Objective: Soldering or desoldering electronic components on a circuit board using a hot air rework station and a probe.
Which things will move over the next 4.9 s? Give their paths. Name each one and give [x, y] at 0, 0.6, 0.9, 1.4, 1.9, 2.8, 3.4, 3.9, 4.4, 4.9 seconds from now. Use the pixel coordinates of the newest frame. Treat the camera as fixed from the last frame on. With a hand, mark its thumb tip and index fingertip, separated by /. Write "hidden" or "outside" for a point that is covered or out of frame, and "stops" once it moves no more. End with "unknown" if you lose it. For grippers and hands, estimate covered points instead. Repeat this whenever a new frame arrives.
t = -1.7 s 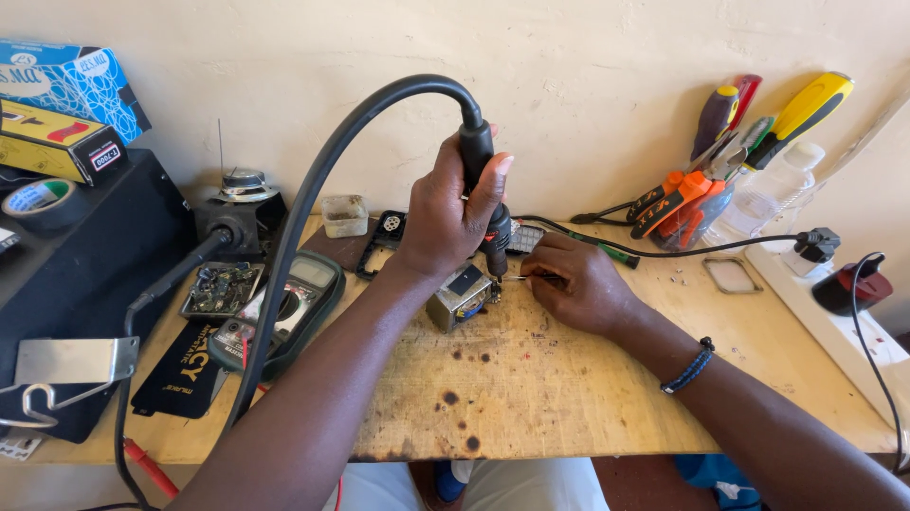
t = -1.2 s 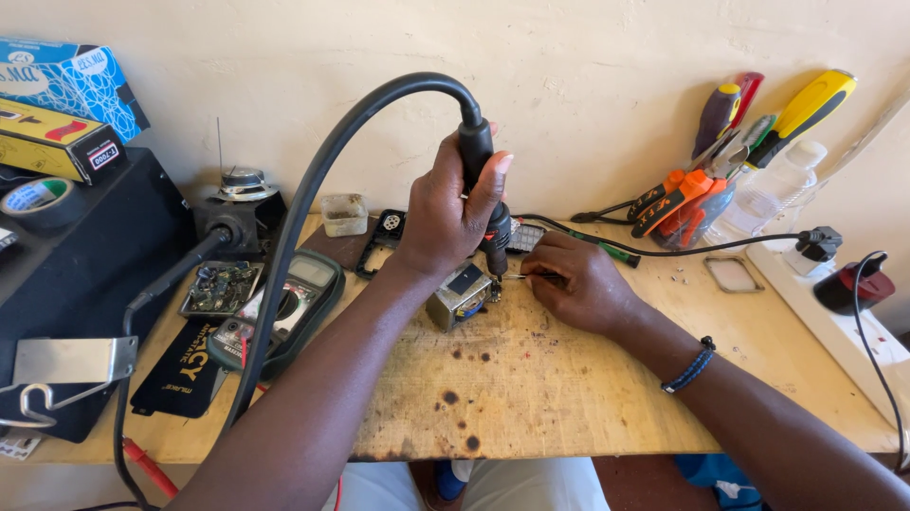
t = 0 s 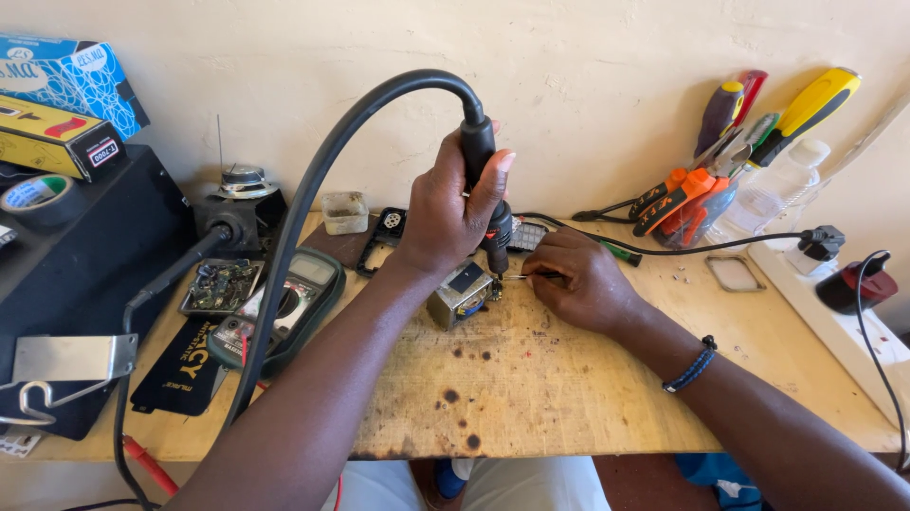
right hand: [531, 275]/[527, 275] [530, 275]/[524, 274] [531, 274]/[524, 273] [530, 274]/[526, 274] [528, 274]/[526, 275] [529, 274]/[523, 274] [528, 274]/[522, 272] [531, 271]/[525, 270] [530, 268]/[524, 266] [545, 259]/[540, 260]

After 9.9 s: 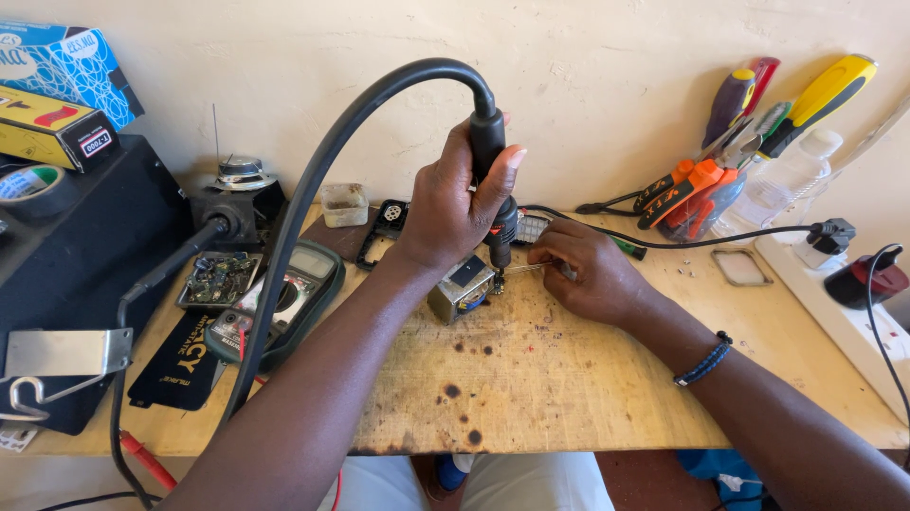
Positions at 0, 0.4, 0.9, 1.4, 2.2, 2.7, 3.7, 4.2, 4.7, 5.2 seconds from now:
black hot air gun handpiece: [492, 186] [491, 186] [492, 186] [492, 184] [533, 174] [553, 153] [547, 168] [542, 178] [539, 186] [515, 147]
thin metal tweezers: [535, 264] [534, 265] [535, 265] [549, 247] [581, 171] [571, 175] [561, 189] [554, 197] [550, 204] [553, 176]
left hand: [513, 150]/[503, 111] [515, 153]/[505, 111] [513, 149]/[503, 108] [513, 154]/[503, 114] [541, 139]/[541, 120] [435, 330]/[488, 266] [449, 303]/[464, 247] [452, 305]/[463, 249] [486, 281]/[465, 232] [510, 121]/[537, 127]
right hand: [545, 266]/[535, 265] [546, 266]/[534, 265] [546, 266]/[535, 264] [554, 247]/[544, 241] [527, 175]/[525, 144] [536, 168]/[538, 139] [530, 177]/[528, 155] [524, 185]/[521, 165] [524, 188]/[518, 172] [506, 163]/[504, 121]

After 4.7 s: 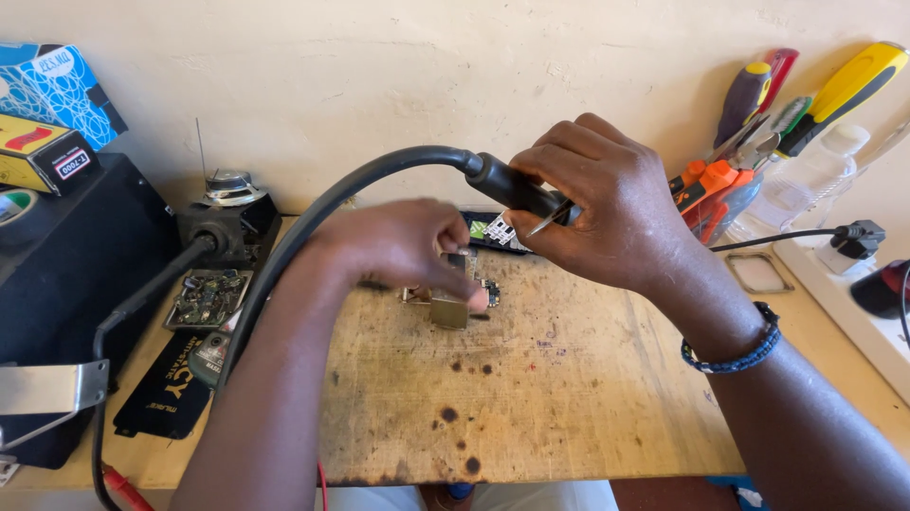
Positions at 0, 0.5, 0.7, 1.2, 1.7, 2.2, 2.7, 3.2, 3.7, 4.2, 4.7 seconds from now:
black hot air gun handpiece: [537, 199] [510, 158] [459, 148] [455, 165] [467, 176] [474, 184] [479, 185] stops
thin metal tweezers: [550, 219] [552, 189] [606, 150] [559, 273] [547, 274] [541, 284] [540, 281] [542, 278] [551, 268] [545, 275] [545, 275]
left hand: [483, 301]/[462, 246] [502, 133]/[534, 136] [420, 97]/[455, 110] [416, 105]/[451, 103] [446, 125]/[479, 115] [463, 134]/[492, 123] [467, 141]/[499, 126] [470, 143]/[502, 127] [470, 142]/[502, 127] [474, 145]/[506, 128] [476, 147]/[508, 131]
right hand: [522, 202]/[514, 185] [502, 175]/[497, 130] [548, 170]/[561, 153] [551, 281]/[551, 272] [535, 279]/[539, 276] [535, 288]/[531, 284] [537, 285]/[532, 281] [543, 282]/[536, 278] [559, 274]/[552, 265] [550, 278]/[544, 273] [545, 277]/[542, 274]

